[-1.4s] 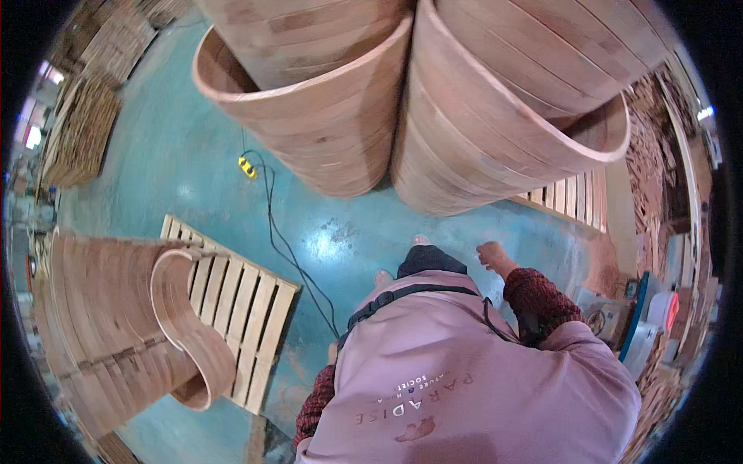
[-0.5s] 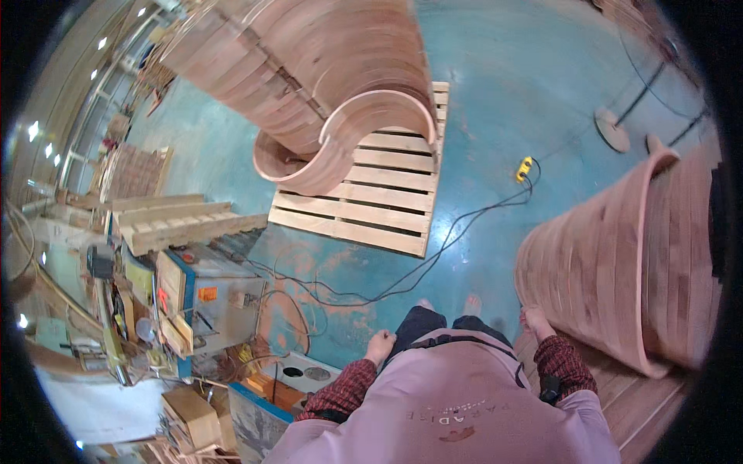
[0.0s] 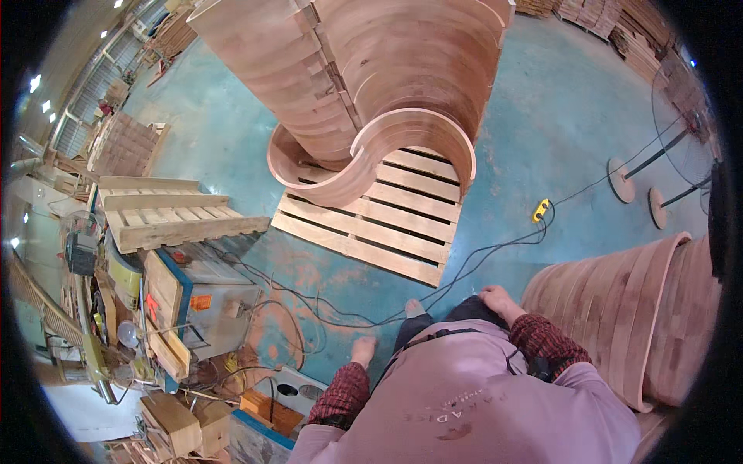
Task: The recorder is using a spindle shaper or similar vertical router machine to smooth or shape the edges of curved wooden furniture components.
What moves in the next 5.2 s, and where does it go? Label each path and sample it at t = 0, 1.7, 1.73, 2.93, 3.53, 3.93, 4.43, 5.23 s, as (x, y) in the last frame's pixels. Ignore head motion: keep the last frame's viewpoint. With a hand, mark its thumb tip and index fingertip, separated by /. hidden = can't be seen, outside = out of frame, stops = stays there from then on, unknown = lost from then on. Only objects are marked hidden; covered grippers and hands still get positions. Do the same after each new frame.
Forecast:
curved semicircular wooden piece: (420, 118) (416, 134) (416, 137) (406, 408) (377, 428) (382, 451) (367, 441) (397, 439)
left hand: (374, 339)/(376, 344) (453, 351)/(454, 356) (451, 350)/(453, 354) (406, 458)/(401, 458) outside outside outside outside
right hand: (482, 294)/(482, 292) (481, 181)/(483, 187) (483, 188)/(485, 195) (468, 289)/(467, 293) (369, 452)/(321, 427) (339, 453)/(315, 441) (319, 438)/(303, 421) (360, 453)/(352, 439)

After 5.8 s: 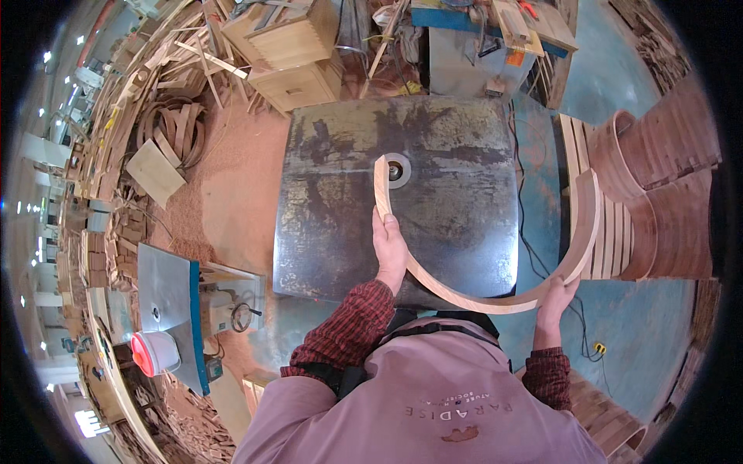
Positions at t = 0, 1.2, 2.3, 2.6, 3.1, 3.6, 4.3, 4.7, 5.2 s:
curved semicircular wooden piece: (499, 306) (472, 273) (460, 238) (455, 230) (446, 206) (428, 189) (396, 178) (377, 192) (368, 214)
left hand: (388, 216)/(379, 204) (386, 184)/(380, 172) (375, 151)/(372, 144) (371, 145)/(369, 139) (354, 128)/(354, 125) (332, 123)/(333, 119) (280, 148)/(281, 151) (262, 187)/(265, 184) (250, 229)/(257, 226)
right hand: (558, 278)/(573, 262) (551, 257)/(572, 241) (539, 224)/(563, 213) (536, 215)/(559, 206) (523, 185)/(544, 180) (504, 160)/(527, 152) (450, 123)/(469, 113) (423, 122)/(437, 107) (403, 136)/(418, 115)

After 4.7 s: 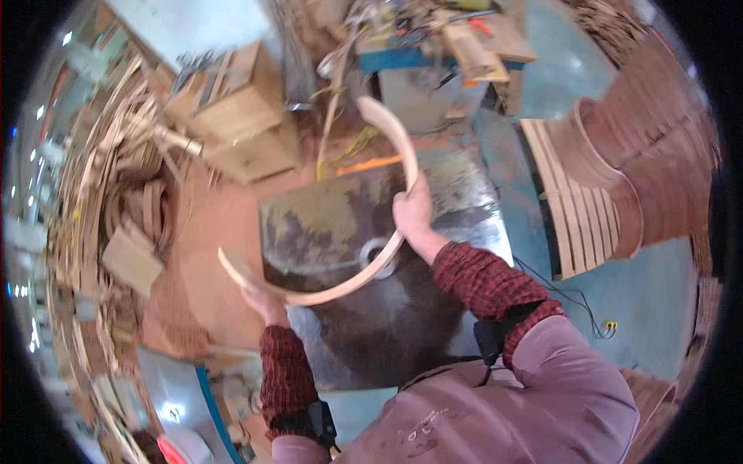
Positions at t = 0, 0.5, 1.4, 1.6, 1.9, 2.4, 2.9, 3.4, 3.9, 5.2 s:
curved semicircular wooden piece: (369, 274) (366, 301) (390, 345) (394, 322) (398, 318) (396, 340) (387, 371) (382, 387) (372, 398) (399, 411)
left hand: (249, 281)/(250, 277) (249, 332)/(254, 325) (406, 328)/(385, 311) (405, 328)/(387, 314) (407, 328)/(390, 314) (401, 362)/(388, 345) (387, 383)/(381, 371) (388, 387)/(384, 389) (379, 397)/(378, 394) (421, 439)/(410, 407)
right hand: (405, 193)/(416, 171) (386, 212)/(398, 185) (380, 246)/(382, 218) (360, 213)/(363, 187) (322, 184)/(314, 167) (341, 201)/(336, 181) (368, 220)/(365, 196) (389, 243)/(389, 216) (401, 260)/(404, 232) (471, 281)/(434, 284)

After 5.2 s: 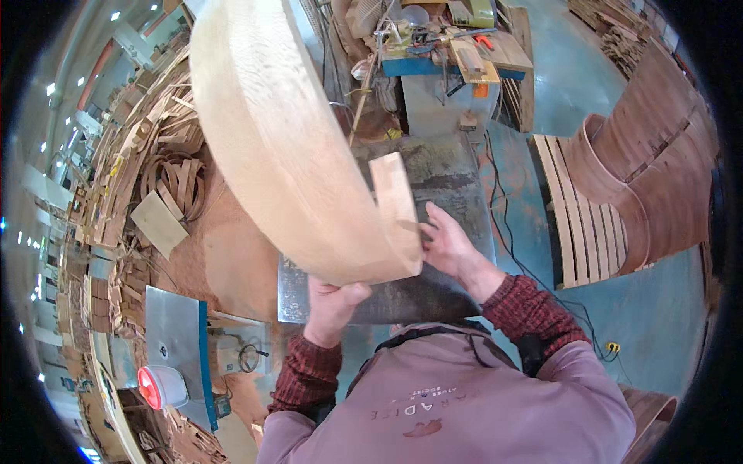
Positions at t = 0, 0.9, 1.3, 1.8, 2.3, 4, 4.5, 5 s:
curved semicircular wooden piece: (348, 249) (456, 311) (489, 307) (487, 298) (484, 290) (461, 253) (439, 239) (423, 228)
left hand: (364, 287)/(359, 255) (348, 258)/(352, 249) (378, 246)/(371, 240) (377, 233)/(370, 226) (375, 222)/(368, 217) (361, 185)/(360, 183) (350, 175)/(350, 176) (328, 169)/(332, 171)
right hand: (432, 201)/(409, 215) (528, 264)/(538, 245) (551, 261)/(558, 244) (546, 258)/(554, 240) (542, 251)/(551, 236) (527, 220)/(536, 206) (514, 201)/(525, 189) (488, 189)/(509, 178)

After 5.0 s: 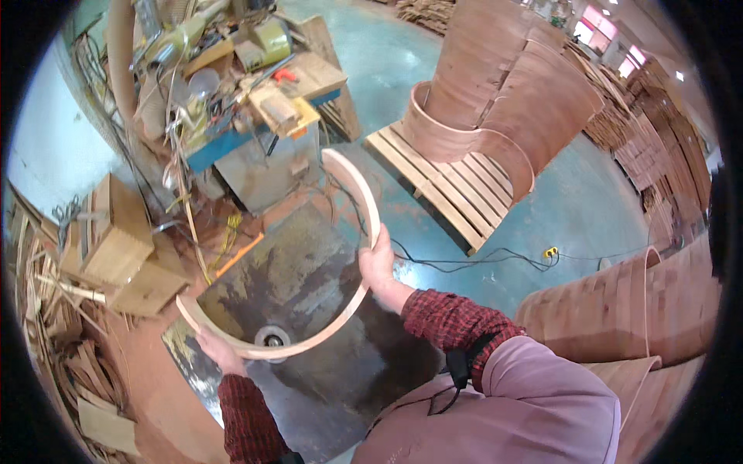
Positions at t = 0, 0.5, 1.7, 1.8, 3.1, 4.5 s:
curved semicircular wooden piece: (330, 331) (302, 327) (290, 385) (290, 388) (316, 420) (359, 463)
left hand: (200, 328)/(204, 323) (178, 336)/(179, 332) outside outside (328, 419)/(316, 418) (373, 455)/(365, 459)
right hand: (366, 250)/(379, 223) (325, 254)/(339, 228) (255, 328)/(251, 299) (256, 330)/(251, 302) (217, 303)/(206, 287) (298, 349)/(285, 328)

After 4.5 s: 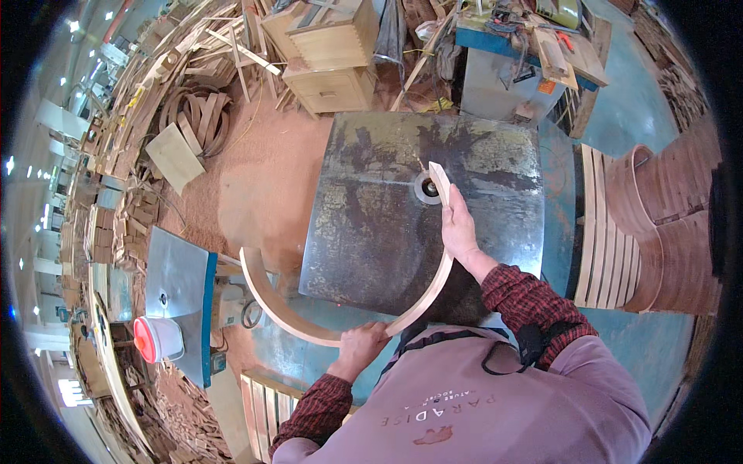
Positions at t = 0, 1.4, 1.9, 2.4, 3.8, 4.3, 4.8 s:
curved semicircular wooden piece: (377, 332) (442, 196) (544, 199) (588, 254) (575, 220) (566, 213) (548, 210)
left hand: (391, 338)/(381, 334) (378, 208)/(380, 147) (538, 242)/(543, 218) (506, 192)/(508, 169) (476, 170)/(473, 161) (463, 177)/(459, 165) (437, 186)/(434, 175)
right hand: (448, 207)/(454, 185) (500, 247)/(552, 211) (567, 328)/(574, 308) (567, 356)/(568, 348) (590, 323)/(575, 319) (587, 320)/(572, 318) (582, 314)/(569, 313)

